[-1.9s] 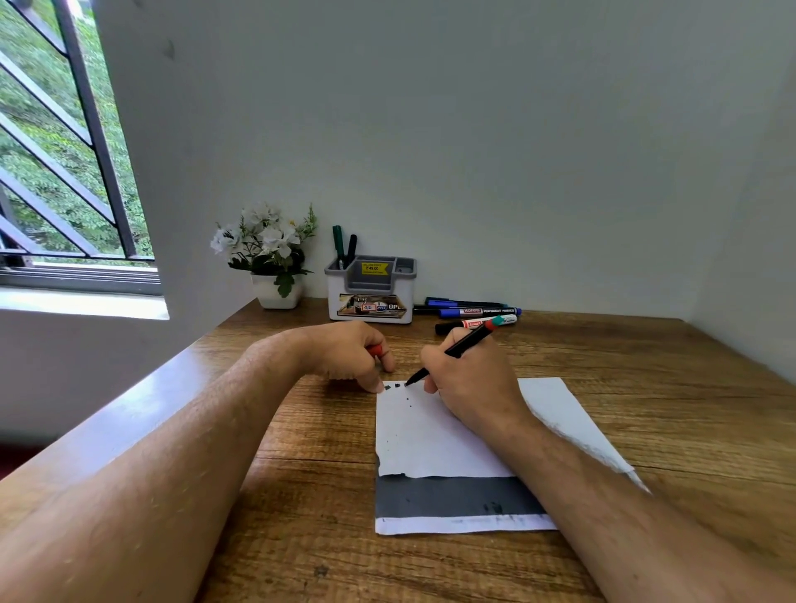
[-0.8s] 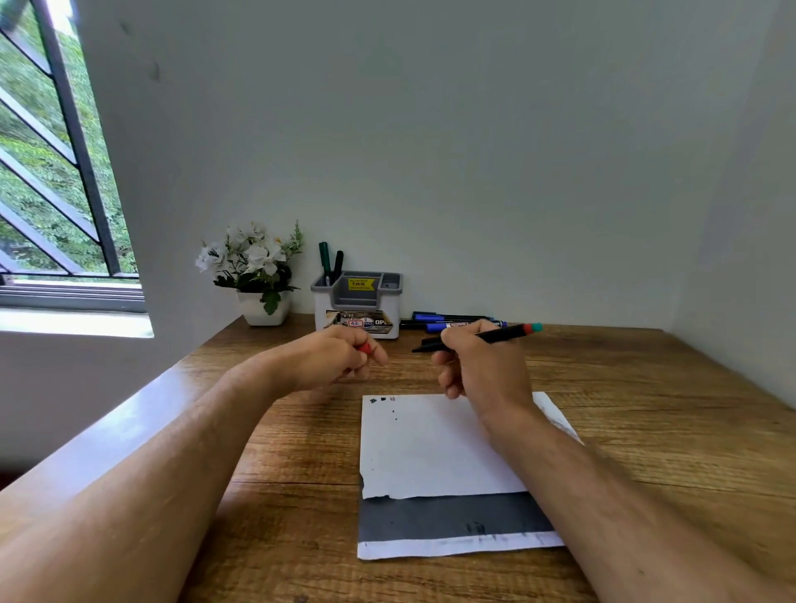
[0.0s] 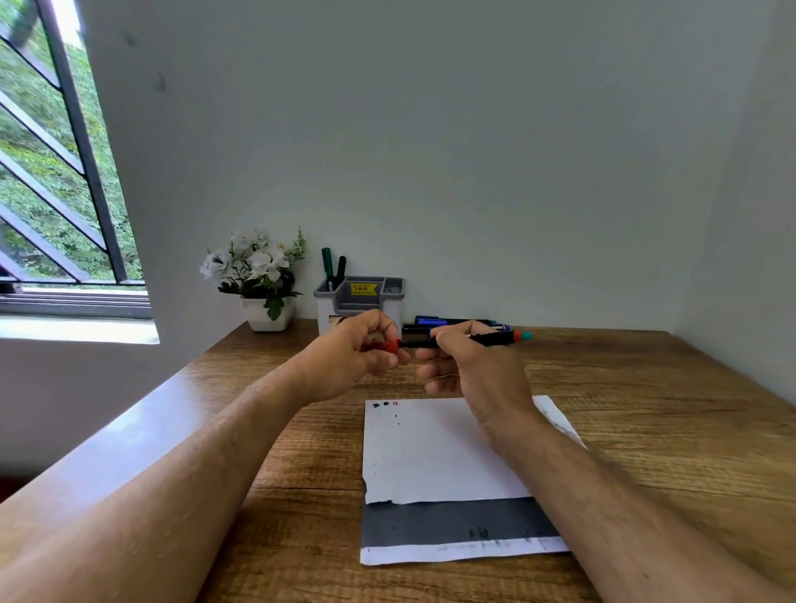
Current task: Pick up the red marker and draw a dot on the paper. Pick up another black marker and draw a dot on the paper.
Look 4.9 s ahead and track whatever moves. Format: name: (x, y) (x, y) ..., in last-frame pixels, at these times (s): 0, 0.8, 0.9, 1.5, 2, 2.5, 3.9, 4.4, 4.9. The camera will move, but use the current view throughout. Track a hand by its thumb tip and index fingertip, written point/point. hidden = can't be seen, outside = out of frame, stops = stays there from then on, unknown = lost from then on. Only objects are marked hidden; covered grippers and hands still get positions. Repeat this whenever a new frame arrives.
red marker with black barrel: (463, 339) (444, 346) (448, 347) (448, 341) (354, 247) (331, 266) hidden (334, 271) (334, 271)
red marker cap: (387, 346) (402, 347) (407, 349) (411, 339) (325, 236) hidden hidden (334, 265) (334, 265)
left hand: (393, 359)/(398, 344) (399, 347)/(412, 343) (403, 351)/(415, 346) (408, 337)/(409, 316) (311, 219)/(311, 192) (303, 225)/(303, 180) (368, 270)/(341, 243) (438, 318)/(449, 314) (441, 310)/(447, 307)
right hand: (436, 332)/(428, 335) (439, 337)/(434, 339) (441, 338)/(437, 339) (443, 333)/(437, 336) (431, 335)/(429, 339) (415, 347)/(411, 350) (416, 347)/(411, 354) (416, 357)/(404, 363) (415, 357)/(405, 367)

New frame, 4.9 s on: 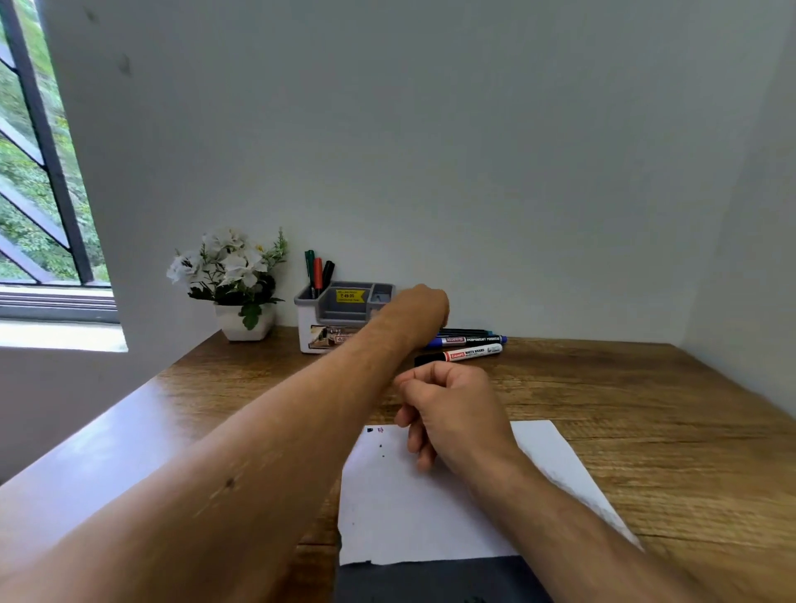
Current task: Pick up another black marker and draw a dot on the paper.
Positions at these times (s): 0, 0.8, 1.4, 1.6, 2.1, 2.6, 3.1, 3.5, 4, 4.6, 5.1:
black marker with teal end: hidden (456, 300) (468, 375) (466, 364) (471, 363) (449, 397) (441, 404) stops
slim black marker cap: hidden hidden hidden hidden (389, 378) (350, 400) stops
left hand: (433, 320)/(439, 316) (438, 310)/(429, 302) (427, 376)/(435, 399) (433, 362)/(438, 380) (429, 400)/(430, 366) (383, 456)/(386, 419) (382, 454)/(383, 426) stops
right hand: (402, 377)/(391, 390) (429, 385)/(414, 395) (478, 330)/(443, 359) (469, 324)/(437, 356) (477, 323)/(453, 350) (418, 386)/(407, 400) (408, 402)/(408, 414) (402, 404)/(403, 417) (405, 401)/(406, 414) stops

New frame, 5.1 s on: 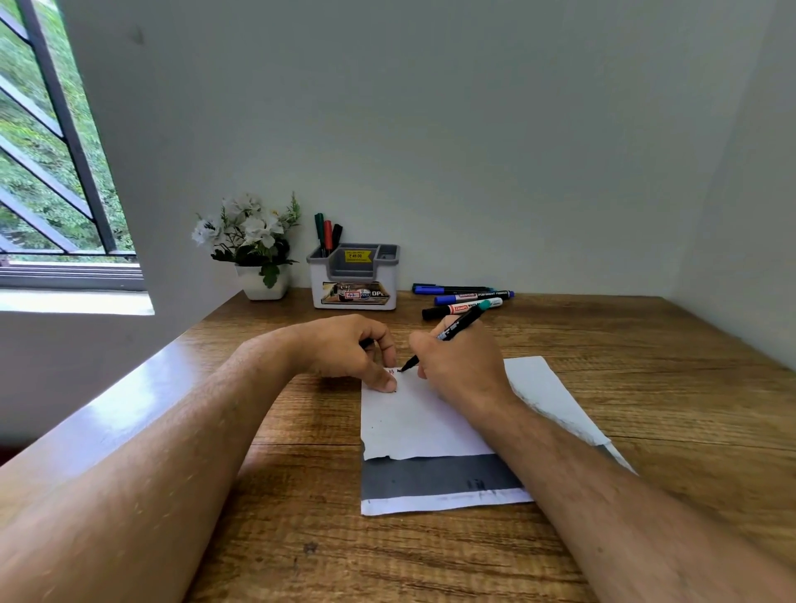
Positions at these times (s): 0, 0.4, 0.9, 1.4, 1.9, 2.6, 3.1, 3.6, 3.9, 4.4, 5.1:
black marker with teal end: (445, 334) (445, 335) (446, 334) (456, 326) (512, 289) (477, 292) (455, 296) (468, 300) (473, 303) (451, 303) (417, 288)
slim black marker cap: (367, 342) (367, 343) (366, 343) (367, 344) (381, 303) (391, 302) (404, 304) (418, 307) (425, 313) (401, 309) (381, 274)
left hand: (397, 387)/(397, 366) (397, 386)/(397, 365) (396, 387)/(396, 366) (395, 388)/(397, 366) (384, 315)/(400, 296) (393, 313)/(409, 303) (403, 314)/(423, 302) (413, 316)/(435, 307) (420, 324)/(441, 315) (409, 318)/(427, 308) (380, 272)/(379, 258)
right hand: (417, 337)/(418, 348) (417, 339)/(417, 353) (418, 336)/(417, 349) (425, 327)/(423, 338) (479, 282)/(475, 284) (451, 285)/(449, 292) (432, 300)/(437, 291) (443, 302)/(443, 299) (448, 306)/(446, 304) (436, 296)/(434, 302) (443, 300)/(442, 304)

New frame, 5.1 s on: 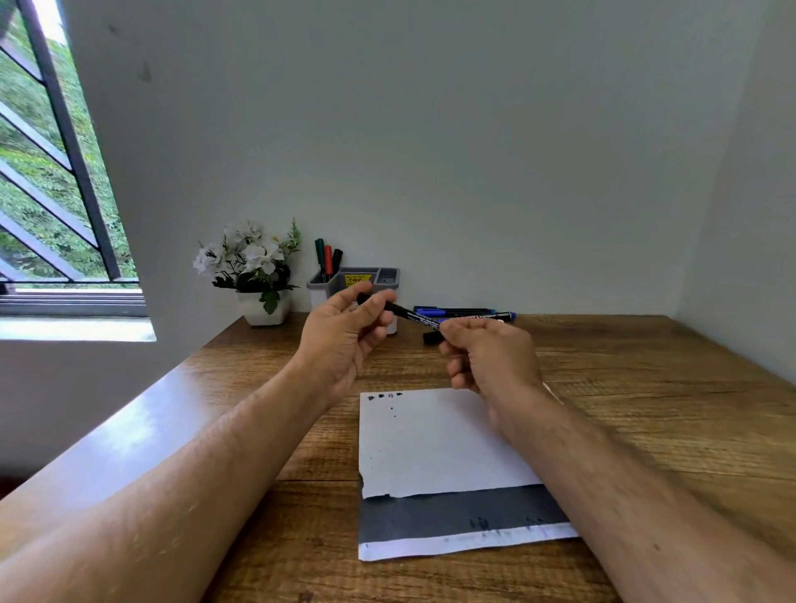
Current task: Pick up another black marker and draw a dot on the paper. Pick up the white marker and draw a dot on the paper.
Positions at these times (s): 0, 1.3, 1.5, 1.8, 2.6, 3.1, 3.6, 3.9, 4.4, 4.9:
black marker with teal end: (415, 317) (316, 250) (309, 255) (323, 252) (316, 263) stops
white marker: (461, 329) (461, 329) (461, 329) (461, 329) (461, 329) (467, 327) (481, 293) (497, 324) (477, 322) (466, 324)
slim black marker cap: (379, 303) (310, 235) (305, 246) (321, 245) (315, 256) stops
thick black marker cap: (433, 338) (433, 338) (433, 338) (433, 338) (433, 338) (441, 323) (449, 306) (449, 338) (428, 335) (424, 339)
left hand: (379, 299)/(378, 284) (318, 242)/(298, 230) (317, 257)/(309, 254) (331, 265)/(329, 258) (422, 270)/(432, 267) (455, 327)/(439, 327) (448, 305)/(447, 307) (442, 335)/(454, 335) (439, 337)/(453, 333) (443, 335)/(437, 347)
right hand: (443, 326)/(442, 330) (421, 349)/(418, 347) (421, 347)/(416, 347) (420, 347)/(415, 348) (418, 351)/(412, 355) (416, 350)/(411, 360) (467, 317)/(468, 346) (485, 297)/(463, 328) (444, 300)/(451, 329) (435, 316)/(453, 330)

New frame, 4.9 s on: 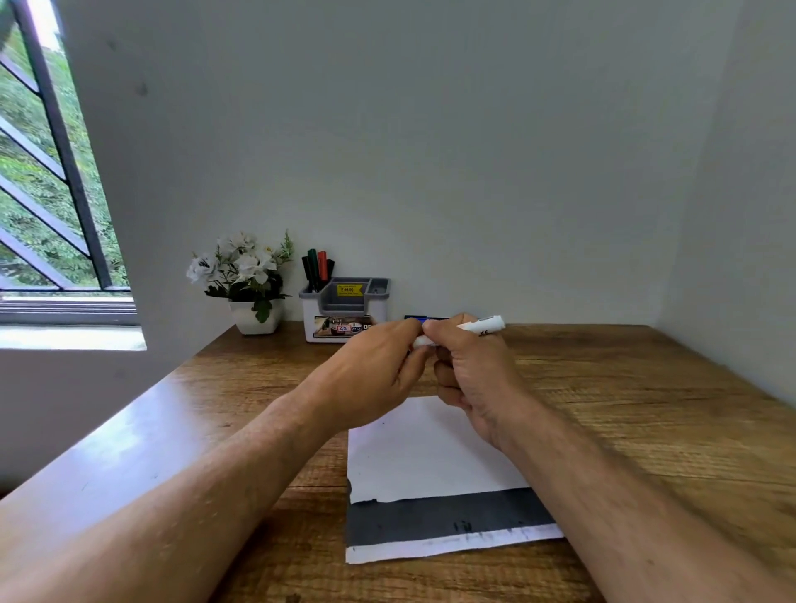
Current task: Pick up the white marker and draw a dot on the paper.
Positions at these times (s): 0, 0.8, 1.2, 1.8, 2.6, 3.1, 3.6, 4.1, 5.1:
white marker: (450, 333) (454, 335) (464, 331) (452, 362) (438, 370) stops
thick black marker cap: (412, 347) (406, 354) (395, 352) (357, 347) (358, 373) stops
left hand: (431, 344)/(425, 355) (443, 345)/(440, 353) (402, 367)/(427, 307) (360, 359)/(385, 327) (387, 418)/(396, 357) stops
right hand: (423, 325)/(440, 338) (436, 325)/(438, 338) (452, 318)/(451, 335) (420, 366)/(419, 374) stops

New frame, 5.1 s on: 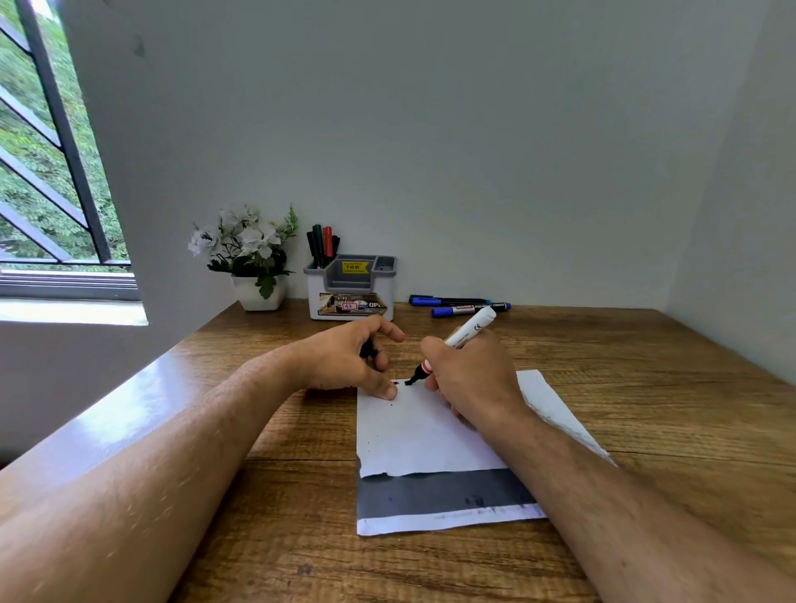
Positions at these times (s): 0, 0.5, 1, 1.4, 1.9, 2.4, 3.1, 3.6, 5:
white marker: (454, 343) (455, 344) (453, 343) (456, 344) (491, 304) (461, 305) (440, 316) (427, 327) (381, 271)
thick black marker cap: (367, 349) (368, 350) (367, 349) (368, 349) (364, 334) (374, 311) (386, 319) (386, 320) (354, 244)
left hand: (394, 393)/(404, 339) (394, 394)/(404, 340) (394, 394)/(404, 339) (394, 395)/(403, 341) (366, 345)/(395, 323) (382, 329)/(393, 288) (385, 335)/(390, 307) (382, 317)/(396, 316) (373, 256)/(358, 244)
right hand: (425, 344)/(430, 353) (428, 342)/(436, 348) (426, 342)/(435, 347) (428, 341)/(435, 349) (454, 305)/(460, 308) (455, 293)/(436, 297) (441, 303)/(436, 306) (423, 322)/(424, 323) (437, 287)/(456, 301)

